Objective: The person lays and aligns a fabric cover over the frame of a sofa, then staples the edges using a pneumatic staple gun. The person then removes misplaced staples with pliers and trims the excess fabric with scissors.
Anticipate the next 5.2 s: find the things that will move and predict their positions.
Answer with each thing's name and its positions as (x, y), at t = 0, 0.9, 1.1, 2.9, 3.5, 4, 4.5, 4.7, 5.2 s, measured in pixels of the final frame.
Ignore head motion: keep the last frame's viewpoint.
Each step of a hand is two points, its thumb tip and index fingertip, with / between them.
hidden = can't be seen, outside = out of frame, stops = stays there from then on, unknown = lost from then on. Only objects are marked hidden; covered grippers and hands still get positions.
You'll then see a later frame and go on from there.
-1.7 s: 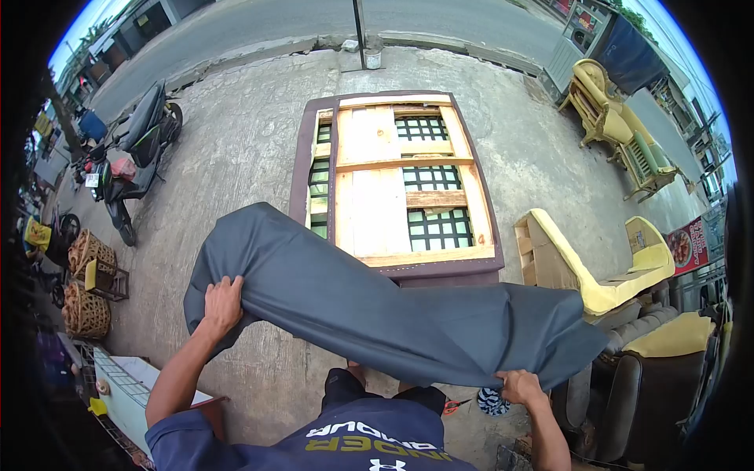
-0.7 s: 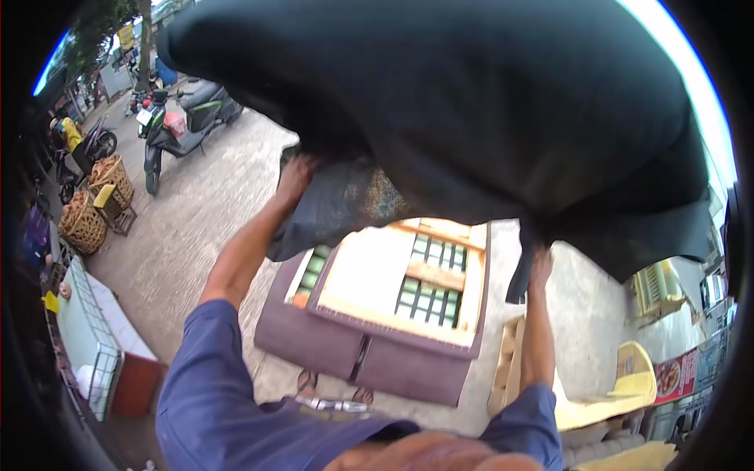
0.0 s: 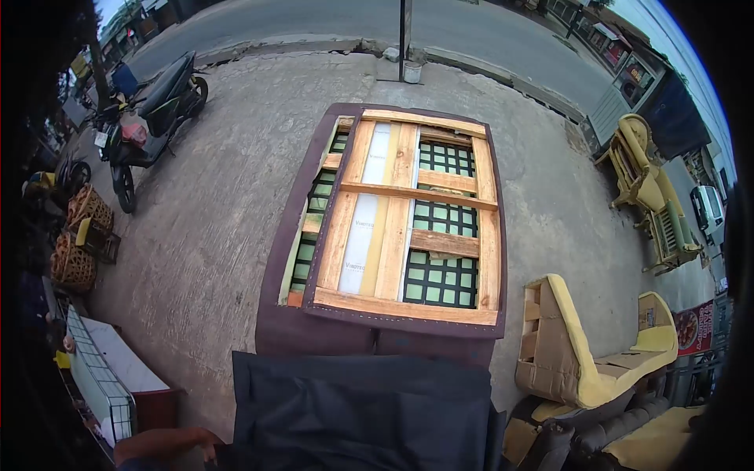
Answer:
black fabric cover: (363, 414) (491, 72) (430, 180) (402, 268) (395, 207) (365, 257) (393, 286) (395, 289) (403, 291)
left hand: (215, 447)/(223, 452) (243, 169)/(252, 160) (281, 245)/(290, 236) (326, 204)/(326, 194) (210, 199)/(208, 183) (229, 230)/(226, 219) (277, 289)/(278, 287) (275, 301)/(277, 295) (317, 299)/(316, 287)
right hand: (499, 469)/(496, 470) (547, 243)/(545, 231) (518, 290)/(518, 280) (434, 275)/(437, 271) (446, 271)/(470, 252) (524, 254)/(532, 247) (510, 329)/(510, 314) (509, 336)/(509, 321) (500, 319)/(506, 311)

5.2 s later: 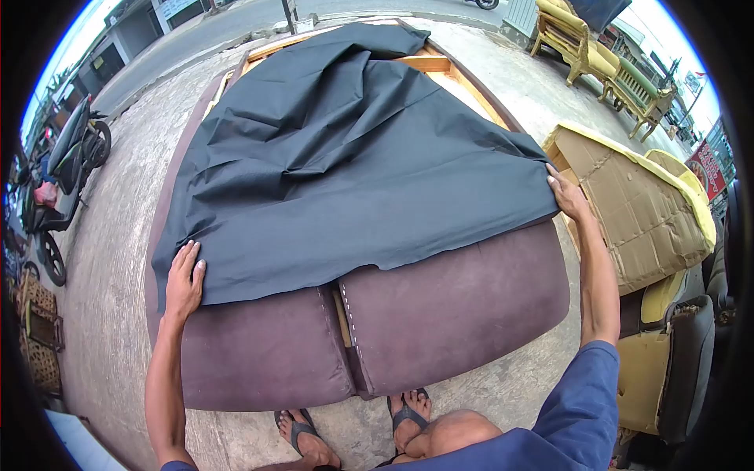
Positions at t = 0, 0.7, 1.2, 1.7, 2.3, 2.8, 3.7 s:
black fabric cover: (348, 171) (348, 174) (354, 153) (358, 162) (371, 150) (377, 165) (392, 158)
left hand: (199, 263)/(194, 243) (193, 260)/(194, 242) (180, 252)/(179, 246) (175, 282)/(176, 272) (133, 238)/(131, 236) (172, 286)/(170, 284) (168, 287)/(167, 287)
right hand: (549, 176)/(549, 163) (568, 177)/(571, 169) (553, 189)/(551, 181) (565, 187)/(558, 179) (575, 151)/(573, 144) (574, 197)/(571, 194) (564, 177)/(567, 178)

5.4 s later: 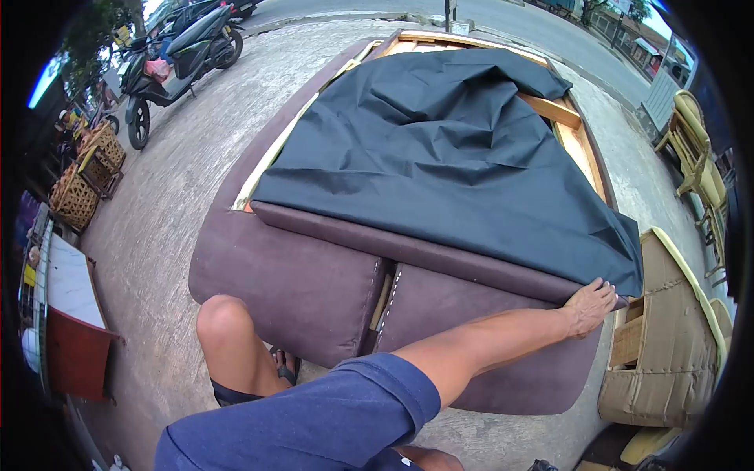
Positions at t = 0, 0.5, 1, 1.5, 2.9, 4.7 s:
black fabric cover: hidden (468, 171) (461, 168) (465, 172) (443, 114) (480, 177)
blue pneumatic staple gun: hidden (640, 331) (635, 303) (634, 307) (291, 189) (85, 272)

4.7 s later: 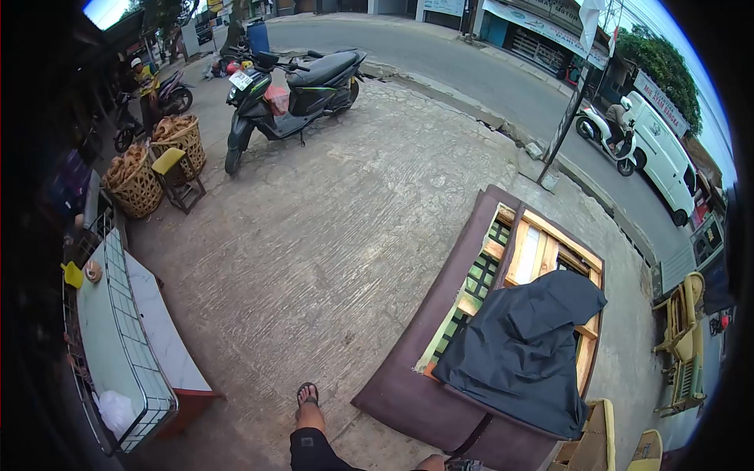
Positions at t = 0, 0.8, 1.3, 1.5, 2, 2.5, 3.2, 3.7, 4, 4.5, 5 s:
black fabric cover: (524, 347) (524, 347) (524, 347) (524, 347) (524, 347) (524, 347) (524, 347) (536, 354) (565, 296) (525, 302) (514, 337)
blue pneumatic staple gun: (464, 464) (461, 190) (479, 137) (491, 120) (536, 134) (558, 151) (551, 235) (543, 231) (527, 242) (550, 229) (550, 229)
left hand: outside (293, 231)/(293, 239) (375, 138)/(373, 142) (411, 98)/(409, 100) (496, 112)/(494, 116) (533, 135)/(532, 134) (591, 237)/(590, 241) (592, 296)/(596, 301) (594, 218)/(593, 220) (556, 199)/(554, 204) (562, 298)/(564, 306)
right hand: (450, 460)/(450, 456) (450, 193)/(455, 207) (473, 137)/(476, 146) (485, 119)/(488, 129) (530, 133)/(534, 137) (552, 152)/(555, 155) (545, 234)/(546, 239) (536, 230)/(540, 236) (520, 237)/(524, 246) (556, 204)/(551, 217) (547, 229)/(543, 231)

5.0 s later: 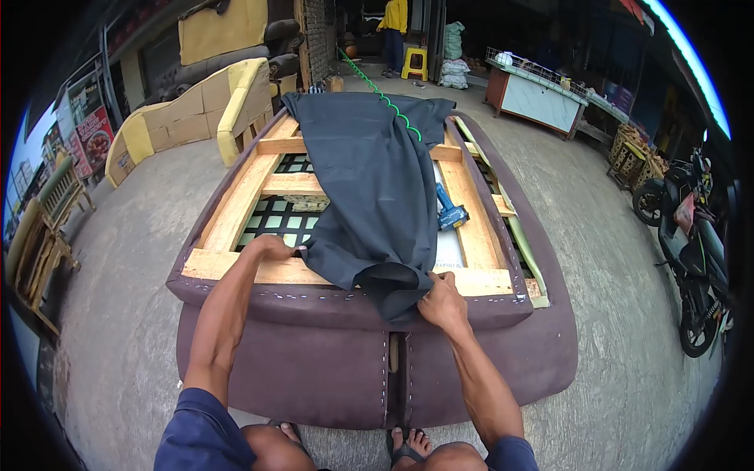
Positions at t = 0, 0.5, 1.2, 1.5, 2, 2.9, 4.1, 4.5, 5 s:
black fabric cover: (371, 188) (362, 196) (341, 237) (340, 230) (334, 234) (330, 247) (331, 247) (354, 253) (353, 272)
blue pneumatic staple gun: (449, 211) (449, 211) (449, 211) (449, 211) (418, 158) (373, 195) (382, 172) stops
left hand: (296, 241)/(283, 239) (215, 171)/(216, 164) (211, 281)/(201, 283) (352, 270)/(353, 249) (379, 281)/(380, 261) (430, 333)/(446, 303) (197, 245)/(188, 245) (178, 246)/(170, 245) (160, 243)/(164, 252)
right hand: (416, 293)/(432, 271) (446, 267)/(447, 265) (500, 275)/(498, 280) (460, 221)/(463, 224) (438, 186)/(450, 193) (397, 197)/(412, 201) (421, 247)/(424, 251) (510, 258)/(524, 253) (526, 254)/(513, 256)

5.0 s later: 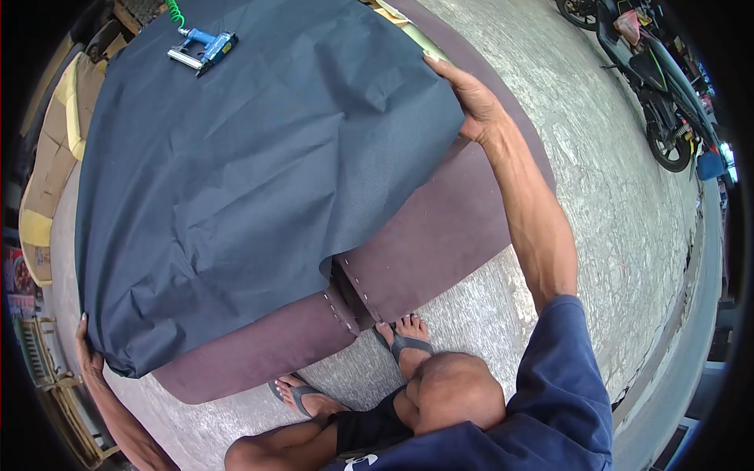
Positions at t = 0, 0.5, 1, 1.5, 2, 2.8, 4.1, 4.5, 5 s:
black fabric cover: (253, 171) (278, 184) (277, 208) (274, 207) (240, 192) (202, 189) (177, 201) (180, 199) (178, 193)
left hand: (81, 312)/(92, 311) (81, 324)/(87, 322) (80, 318)/(84, 318) (85, 320)/(88, 322) (89, 325)/(85, 328) (86, 337)/(99, 337) (71, 340)/(73, 338) (72, 314)/(82, 327) (67, 312)/(75, 321)
right hand: (433, 56)/(415, 66) (459, 96)/(447, 104) (475, 95)/(486, 89) (481, 106)/(498, 113) (458, 108)/(464, 77) (477, 77)/(476, 98) (486, 73)/(490, 82) (481, 61)/(487, 74) (484, 74)/(491, 81)

